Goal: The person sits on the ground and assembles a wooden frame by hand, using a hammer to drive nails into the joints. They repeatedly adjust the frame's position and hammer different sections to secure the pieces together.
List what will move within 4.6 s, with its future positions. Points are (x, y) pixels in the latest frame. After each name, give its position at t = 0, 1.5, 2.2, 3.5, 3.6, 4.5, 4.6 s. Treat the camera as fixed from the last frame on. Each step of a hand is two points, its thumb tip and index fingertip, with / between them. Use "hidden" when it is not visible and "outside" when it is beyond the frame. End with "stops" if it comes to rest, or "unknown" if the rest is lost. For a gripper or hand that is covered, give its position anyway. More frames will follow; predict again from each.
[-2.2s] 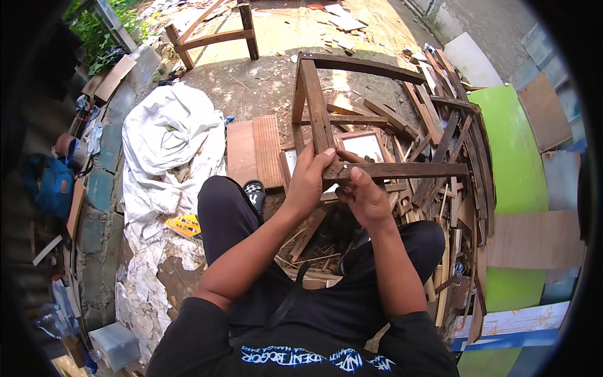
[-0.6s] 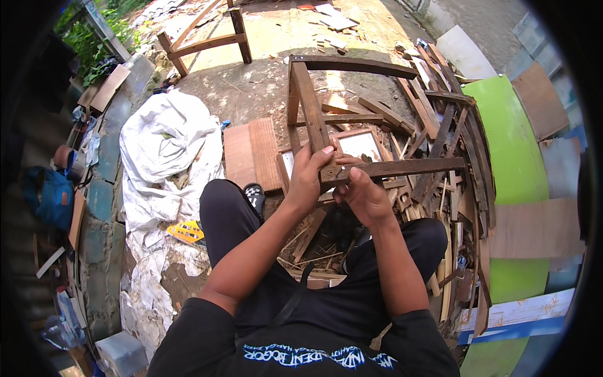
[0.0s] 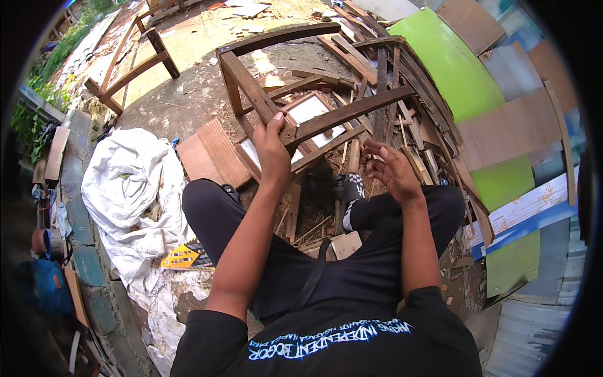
claw hammer with wooden handle: hidden (333, 204) (376, 173) (349, 147) (356, 142) (356, 127) (339, 140)
left hand: (275, 117)/(281, 112) (248, 129)/(261, 124) (266, 122)/(283, 127) (276, 127)/(283, 118) (275, 126)/(284, 119) (268, 124)/(279, 124) (264, 123)/(278, 124)
right hand: (383, 149)/(367, 144) (326, 194)/(330, 196) (376, 170)/(366, 178) (359, 160)/(337, 155) (363, 155)/(340, 149) (360, 147)/(335, 143) (352, 153)/(329, 150)

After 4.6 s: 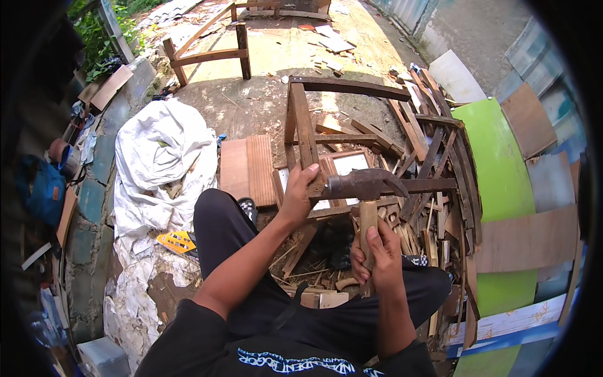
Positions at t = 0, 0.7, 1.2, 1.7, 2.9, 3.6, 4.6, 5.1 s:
claw hammer with wooden handle: (368, 209) (399, 189) (416, 192) stops
left hand: (310, 165)/(321, 170) (303, 162)/(318, 174) (301, 163)/(315, 177) (304, 162)/(322, 176) (299, 163)/(321, 168) (301, 163)/(322, 176) (298, 163)/(315, 176) (299, 162)/(320, 188)
right hand: (375, 226)/(356, 214) (389, 208)/(385, 199) (395, 194)/(410, 187) (396, 182)/(409, 175) stops

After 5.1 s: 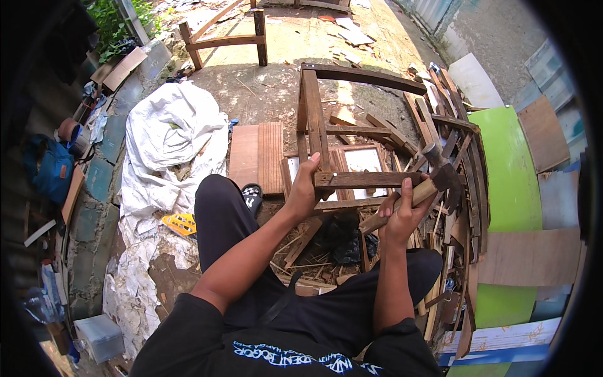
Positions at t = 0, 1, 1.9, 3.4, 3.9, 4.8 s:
claw hammer with wooden handle: (423, 191) (424, 190) (423, 191) (412, 198) (402, 184) (409, 175)
left hand: (308, 152)/(328, 180) (313, 152)/(331, 181) (316, 157)/(331, 183) (324, 174)/(329, 177) (335, 188)/(331, 167) (328, 172)/(336, 179)
right hand: (409, 180)/(422, 175) (412, 178)/(425, 172) (412, 180)/(424, 173) (409, 222)/(411, 195) (403, 209)/(400, 179) (415, 198)/(414, 162)

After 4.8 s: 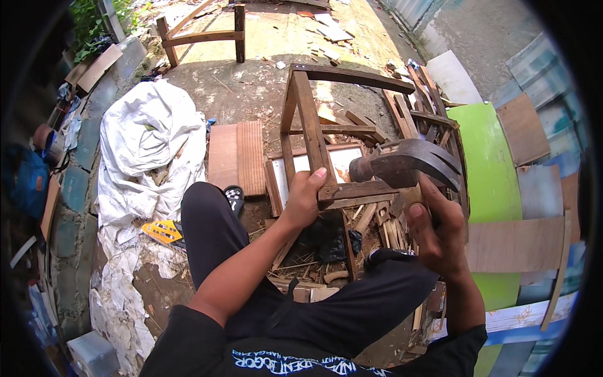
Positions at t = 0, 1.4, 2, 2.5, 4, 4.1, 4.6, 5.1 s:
claw hammer with wooden handle: (411, 183) (415, 177) (478, 168) (460, 186) (391, 206) (414, 189) (417, 196) (394, 204)
left hand: (320, 176)/(326, 182) (318, 172)/(328, 192) (314, 172)/(324, 191) (319, 172)/(324, 190) (317, 174)/(324, 187) (323, 188)/(324, 179) (326, 179)/(325, 194) (324, 178)/(323, 189)
right hand: (417, 205)/(415, 170) (423, 200)/(420, 168) (448, 200)/(441, 173) (434, 207)/(432, 180) (398, 221)/(401, 199) (413, 212)/(416, 185) (418, 219)/(421, 185) (402, 226)/(399, 203)

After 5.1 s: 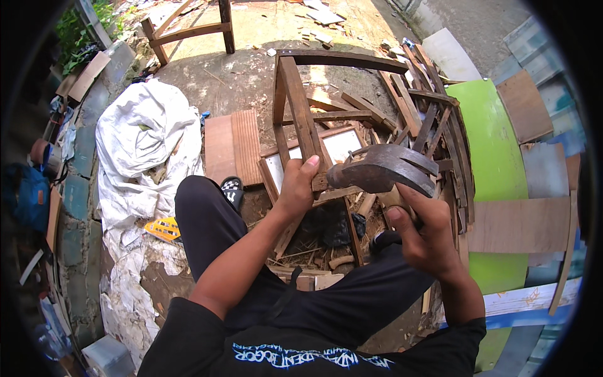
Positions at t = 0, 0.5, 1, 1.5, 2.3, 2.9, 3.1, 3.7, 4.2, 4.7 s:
claw hammer with wooden handle: (389, 185) (401, 177) (418, 176) (414, 187) (389, 182) (394, 180) (393, 181) (395, 190) (397, 185) (402, 184)
left hand: (316, 162)/(317, 174) (310, 160)/(320, 176) (319, 177)/(314, 161) (319, 180)/(312, 164) (289, 165)/(323, 174) (337, 193)/(289, 139) (338, 200)/(303, 142) (342, 205)/(321, 158) (348, 197)/(327, 154) (343, 207)/(322, 156)
right hand: (399, 209)/(395, 183) (408, 200)/(408, 168) (420, 207)/(424, 173) (386, 195)/(395, 184) (372, 185)/(384, 169) (376, 185)/(389, 170) (376, 187)/(389, 168) (382, 193)/(389, 170) (383, 190)/(390, 169) (375, 192)/(389, 169)

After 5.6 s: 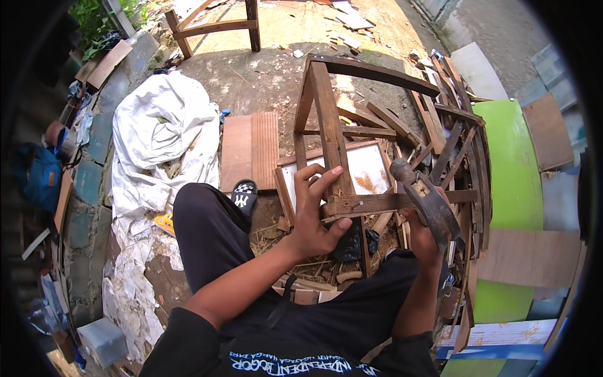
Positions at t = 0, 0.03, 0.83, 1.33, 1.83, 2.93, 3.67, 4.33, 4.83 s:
claw hammer with wooden handle: (427, 204) (425, 203) (412, 210) (413, 205) (414, 206) (430, 210) (455, 213) (419, 218) (442, 211)
left hand: (354, 222)/(333, 167) (353, 222)/(333, 167) (352, 214)/(330, 168) (355, 216)/(330, 169) (354, 212)/(332, 171) (333, 229)/(343, 173) (337, 226)/(348, 172) (335, 225)/(344, 171) (342, 224)/(348, 171)
right hand: (398, 211)/(412, 194) (397, 211)/(412, 193) (393, 209)/(409, 190) (392, 207)/(405, 193) (392, 210)/(408, 190) (400, 219)/(421, 197) (434, 244)/(423, 228) (419, 240)/(414, 218) (438, 243)/(438, 219)

